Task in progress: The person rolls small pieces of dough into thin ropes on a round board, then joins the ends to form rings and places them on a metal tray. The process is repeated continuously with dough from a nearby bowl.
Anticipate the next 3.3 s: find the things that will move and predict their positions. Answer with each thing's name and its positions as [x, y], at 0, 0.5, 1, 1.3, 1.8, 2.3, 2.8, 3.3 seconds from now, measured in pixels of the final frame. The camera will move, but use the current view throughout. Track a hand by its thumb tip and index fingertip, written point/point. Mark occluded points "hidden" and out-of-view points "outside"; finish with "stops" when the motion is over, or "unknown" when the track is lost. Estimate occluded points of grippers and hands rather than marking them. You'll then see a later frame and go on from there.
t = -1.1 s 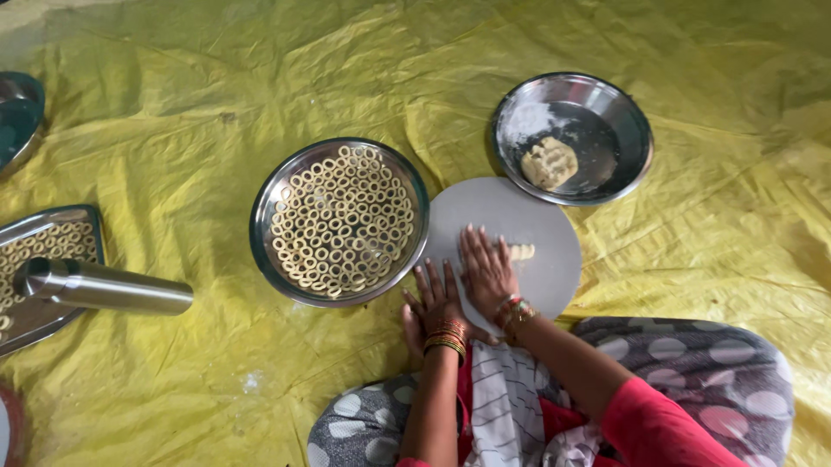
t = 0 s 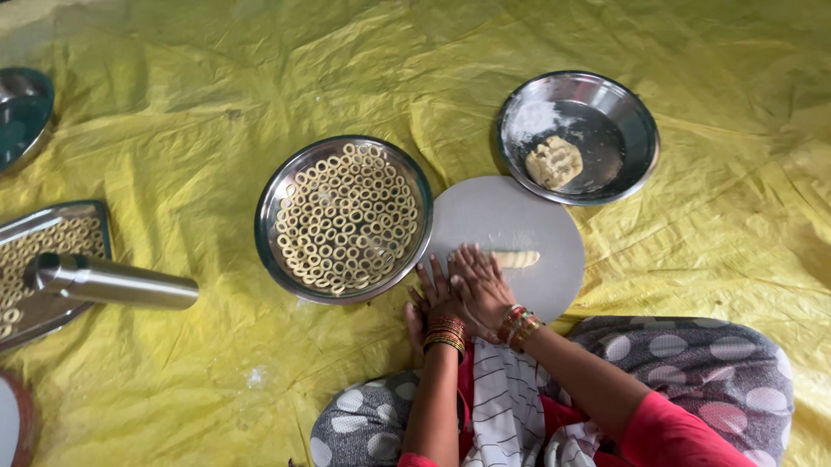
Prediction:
dough rope: [510, 259] [488, 222] [487, 223] [485, 262] [480, 241] [478, 247] [487, 274] [487, 274]
left hand: [487, 327]/[450, 251] [496, 335]/[446, 249] [490, 336]/[444, 249] [486, 339]/[448, 259] [489, 335]/[444, 249] [489, 337]/[443, 250] [488, 330]/[440, 260] [464, 326]/[455, 306]
right hand: [456, 277]/[458, 248] [451, 213]/[471, 173] [456, 211]/[490, 178] [469, 286]/[485, 250] [475, 221]/[504, 187] [477, 235]/[500, 200] [577, 273]/[577, 244] [797, 393]/[788, 375]

